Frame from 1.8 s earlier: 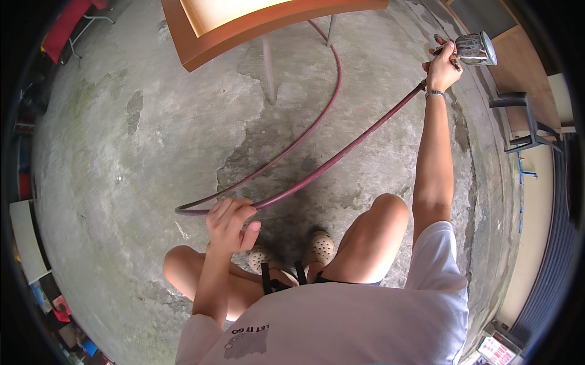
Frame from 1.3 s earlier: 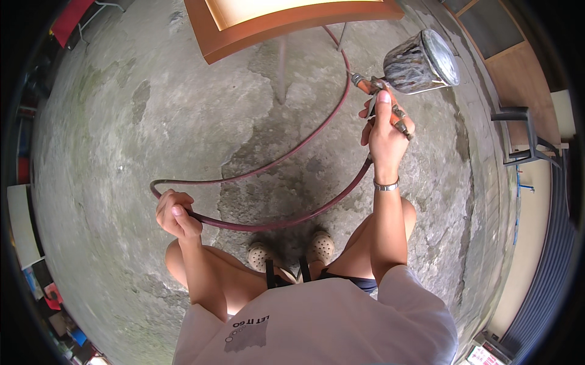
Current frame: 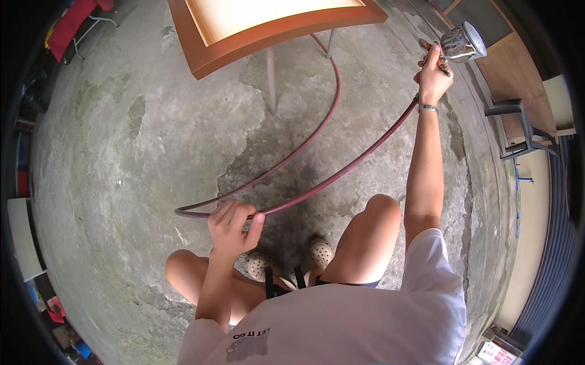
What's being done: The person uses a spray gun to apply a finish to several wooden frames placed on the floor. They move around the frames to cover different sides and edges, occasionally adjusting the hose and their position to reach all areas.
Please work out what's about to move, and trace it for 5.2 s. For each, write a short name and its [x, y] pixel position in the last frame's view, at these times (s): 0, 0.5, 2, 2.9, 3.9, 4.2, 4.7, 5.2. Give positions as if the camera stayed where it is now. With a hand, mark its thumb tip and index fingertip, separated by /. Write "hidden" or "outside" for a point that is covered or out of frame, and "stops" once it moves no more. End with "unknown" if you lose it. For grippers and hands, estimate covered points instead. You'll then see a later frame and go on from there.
metal spray gun with paint cup: [450, 47] [508, 77] outside outside outside outside outside outside
red air hose: [269, 211] [229, 268] [171, 86] [76, 182] [139, 87] [162, 53] [95, 130] [71, 172]
left hand: [258, 212]/[248, 214] [225, 262]/[216, 260] [182, 191]/[169, 190] [105, 220]/[101, 209] [144, 164]/[135, 162] [157, 140]/[147, 141] [114, 193]/[111, 182] [97, 215]/[91, 204]
right hand: [434, 45]/[424, 46] [517, 88]/[476, 80] outside/[446, 3] outside/[320, 27] outside/[406, 10] outside/[421, 3] outside/[364, 20] [228, 1]/[242, 29]

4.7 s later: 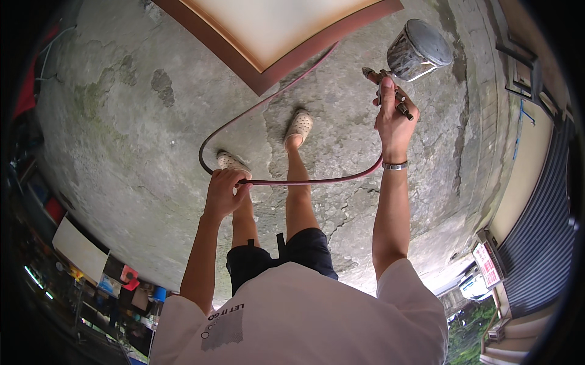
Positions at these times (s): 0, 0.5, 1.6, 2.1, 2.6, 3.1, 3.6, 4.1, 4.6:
metal spray gun with paint cup: [399, 65] [333, 106] [435, 59] [367, 101] [356, 115] [434, 62] [465, 59] [396, 92] [347, 125]
red air hose: [261, 182] [246, 199] [275, 180] [246, 207] [249, 213] [279, 178] [288, 159] [243, 195] [230, 212]
left hand: [252, 185]/[245, 180] [238, 198]/[231, 195] [263, 173]/[255, 177] [235, 183]/[226, 196] [238, 186]/[227, 198] [262, 168]/[254, 177] [271, 158]/[263, 166] [231, 172]/[223, 187] [221, 181]/[211, 197]
right hand: [386, 77]/[381, 83] [317, 131]/[320, 128] [423, 66]/[407, 69] [349, 121]/[347, 122] [342, 135]/[340, 132] [423, 68]/[409, 68] [454, 55]/[436, 54] [385, 103]/[373, 103] [332, 143]/[328, 142]

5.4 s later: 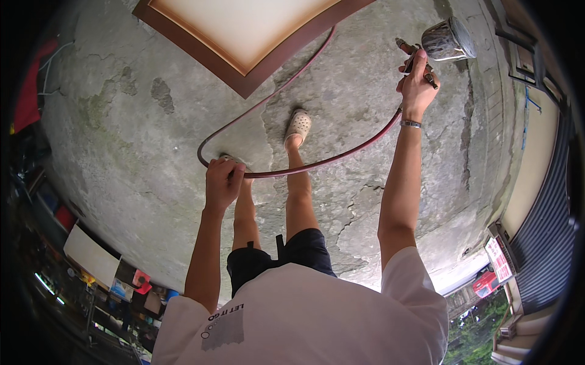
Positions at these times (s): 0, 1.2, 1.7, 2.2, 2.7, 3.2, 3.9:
metal spray gun with paint cup: [431, 46] [333, 116] [404, 58] [451, 35] [357, 94] [320, 105] [458, 24]
red air hose: [255, 175] [229, 211] [239, 189] [259, 162] [212, 196] [203, 205] [243, 153]
left hand: [243, 163]/[236, 175] [220, 181]/[211, 195] [230, 170]/[222, 184] [247, 156]/[239, 168] [208, 167]/[199, 181] [202, 175]/[190, 187] [236, 154]/[226, 161]
right hand: [423, 50]/[405, 51] [317, 139]/[318, 141] [391, 70]/[381, 71] [438, 34]/[421, 39] [339, 113]/[337, 114] [302, 129]/[306, 128] [441, 17]/[428, 22]

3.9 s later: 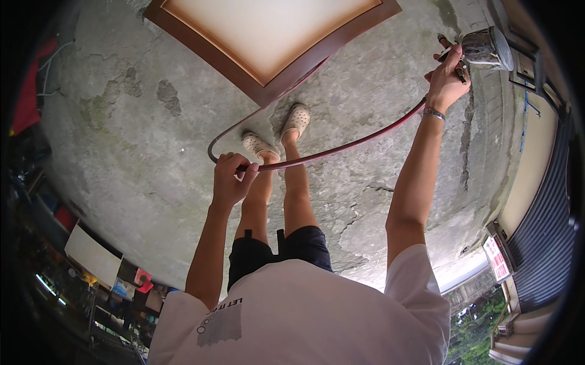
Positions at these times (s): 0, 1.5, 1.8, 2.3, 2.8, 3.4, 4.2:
metal spray gun with paint cup: [469, 50] [462, 56] [447, 70] [345, 138] [414, 93] [454, 80] [383, 215]
red air hose: [269, 167] [265, 179] [258, 184] [236, 209] [251, 192] [269, 180] [252, 231]
left hand: [256, 164]/[247, 171] [251, 170]/[242, 178] [246, 169]/[236, 178] [229, 174]/[216, 187] [238, 170]/[226, 181] [264, 184]/[250, 178] [251, 212]/[245, 204]
right hand: [454, 44]/[440, 45] [450, 54]/[434, 55] [436, 74]/[420, 75] [331, 161]/[331, 161] [403, 106]/[391, 105] [440, 88]/[426, 89] [355, 244]/[354, 220]

